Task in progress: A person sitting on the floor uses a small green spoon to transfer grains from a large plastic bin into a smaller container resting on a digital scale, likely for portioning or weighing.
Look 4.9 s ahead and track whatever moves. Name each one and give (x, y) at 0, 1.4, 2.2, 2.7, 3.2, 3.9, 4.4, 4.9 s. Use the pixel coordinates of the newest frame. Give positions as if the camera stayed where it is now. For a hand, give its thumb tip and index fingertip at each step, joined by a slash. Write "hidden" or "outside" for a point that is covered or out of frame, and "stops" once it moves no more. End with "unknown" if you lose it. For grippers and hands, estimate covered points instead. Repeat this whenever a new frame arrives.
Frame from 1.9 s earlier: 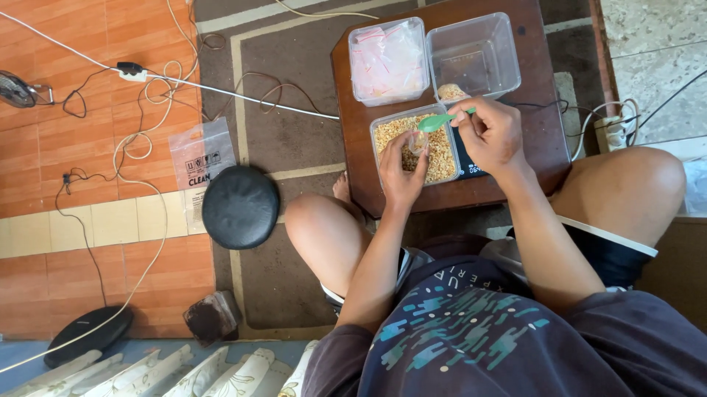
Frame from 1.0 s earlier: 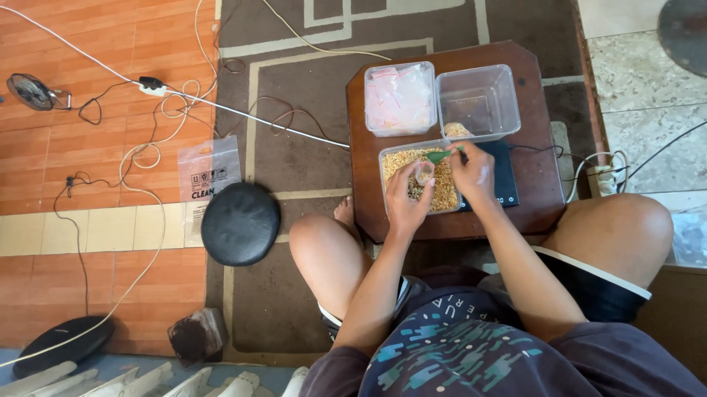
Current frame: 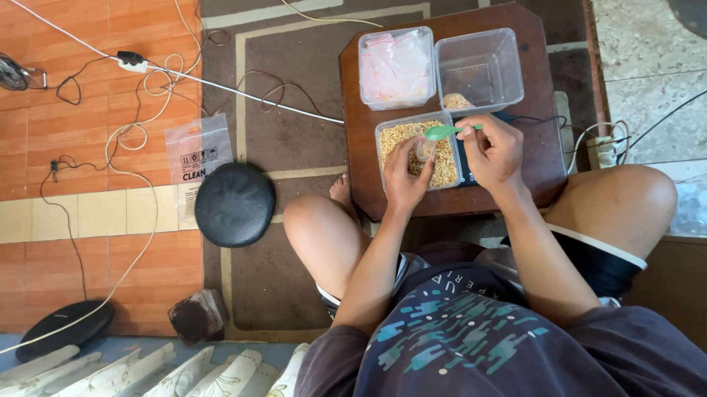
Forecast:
small green plastic spoon: (445, 131) (437, 119) (443, 124) (452, 125) (438, 134) (440, 129) stops
small clear plastic pouch: (425, 149) (401, 148) (419, 150) stops
left hand: (434, 156)/(421, 136) (411, 154)/(394, 137) (429, 158)/(414, 137) stops
right hand: (469, 122)/(456, 126) (444, 110)/(440, 114) (461, 112)/(454, 117) (475, 114)/(464, 117) (458, 124)/(447, 133) (456, 121)/(448, 126) (474, 114)/(461, 117) (465, 118)/(453, 125)

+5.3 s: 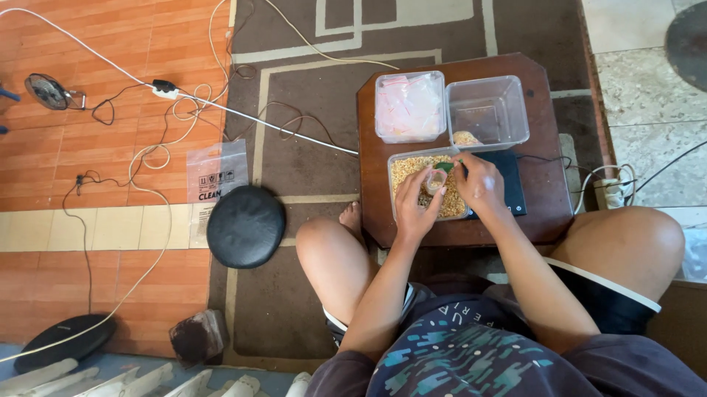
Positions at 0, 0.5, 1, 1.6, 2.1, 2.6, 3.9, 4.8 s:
small green plastic spoon: (446, 167) (460, 157) (452, 160) (449, 164) (463, 158) (453, 160) (456, 156) (448, 166)
right hand: (461, 164)/(453, 164) (484, 151)/(472, 152) (472, 152)/(461, 157) (464, 162)/(457, 165) (487, 152)/(476, 154) (473, 154)/(462, 157) (476, 151)/(466, 152) (463, 164)/(454, 163)

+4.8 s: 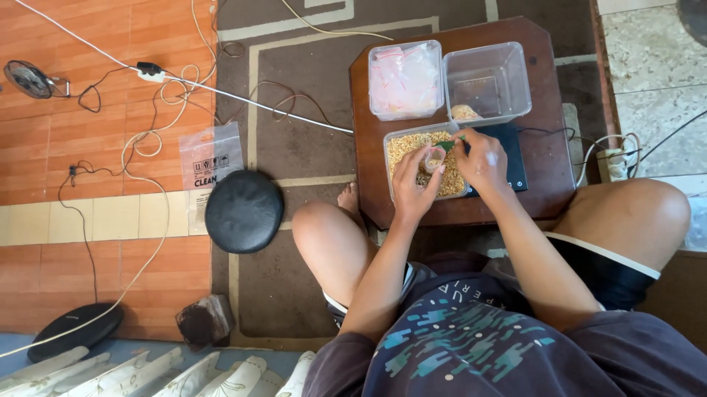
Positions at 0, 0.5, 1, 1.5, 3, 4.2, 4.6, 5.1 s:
small green plastic spoon: (447, 144) (458, 136) (449, 145) (452, 137) (457, 125) (451, 138) (463, 121) (451, 134)
right hand: (462, 142)/(454, 141) (481, 132)/(470, 130) (468, 137)/(458, 143) (463, 134)/(458, 133) (473, 122)/(465, 121) (471, 130)/(461, 136) (479, 110)/(471, 116) (462, 121)/(454, 125)

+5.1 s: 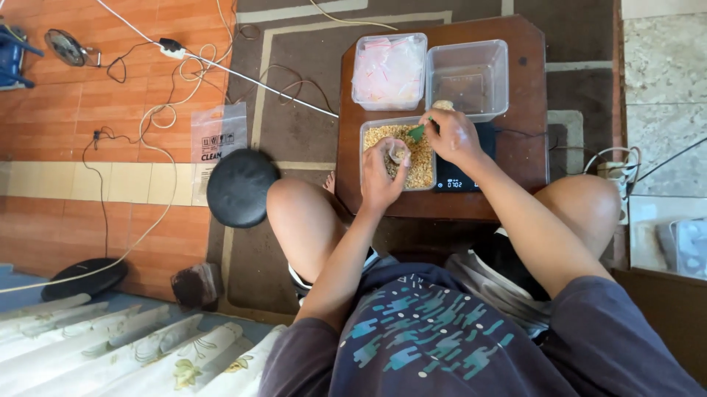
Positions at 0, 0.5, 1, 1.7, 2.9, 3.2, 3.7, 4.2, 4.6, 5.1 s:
small green plastic spoon: (418, 131) (422, 115) (418, 117) (422, 119) (419, 121) (412, 122) (412, 132) (416, 113) (409, 120) (408, 128)
right hand: (429, 120)/(421, 123) (443, 103)/(431, 104) (442, 103)/(430, 108) (437, 104)/(427, 109) (435, 107)/(424, 111) (436, 109)/(425, 112) (422, 123)/(415, 124) (436, 99)/(426, 100) (432, 108)/(427, 108) (420, 118)/(411, 119)

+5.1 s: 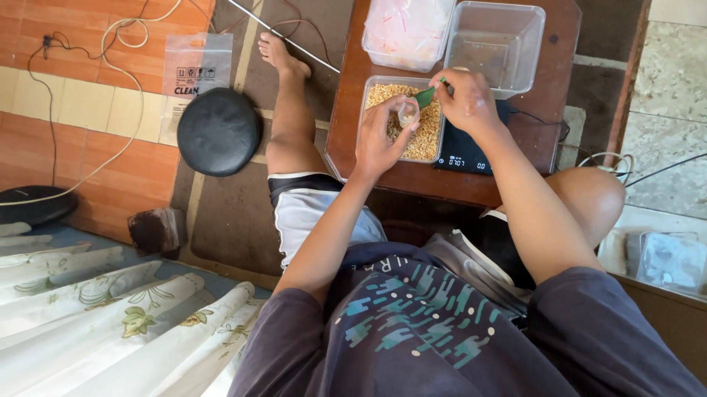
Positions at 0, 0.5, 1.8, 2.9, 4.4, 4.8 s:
small green plastic spoon: (426, 95) (438, 76) (440, 79) (434, 92) (433, 82) (414, 112)
right hand: (442, 86)/(432, 85) (462, 63)/(451, 63) (463, 65)/(453, 65) (457, 80)/(444, 81) (462, 70)/(453, 68) (426, 98)/(421, 107)

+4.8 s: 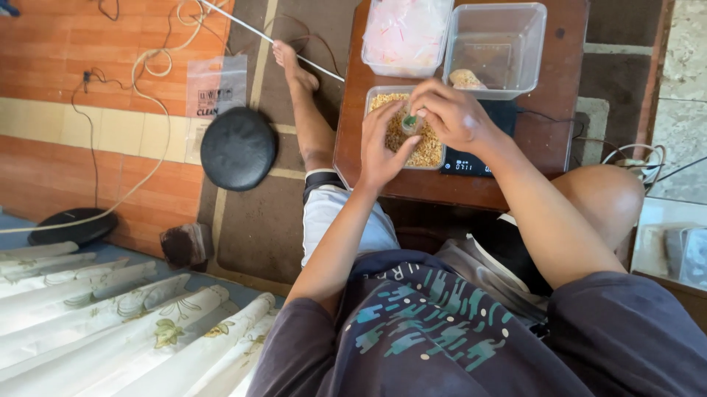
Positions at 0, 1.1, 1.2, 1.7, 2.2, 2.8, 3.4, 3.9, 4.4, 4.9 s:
small green plastic spoon: (411, 119) (412, 119) (413, 118) (411, 120) (413, 119) (413, 119) (413, 120) (413, 119) (411, 121) (404, 132)
left hand: (420, 134)/(403, 103) (383, 345)/(417, 329) (388, 391)/(440, 349) (393, 314)/(402, 312) (379, 336)/(396, 321) (392, 339)/(417, 342) (387, 351)/(408, 333) (371, 268)/(365, 276) (425, 154)/(394, 105) (424, 140)/(407, 118)

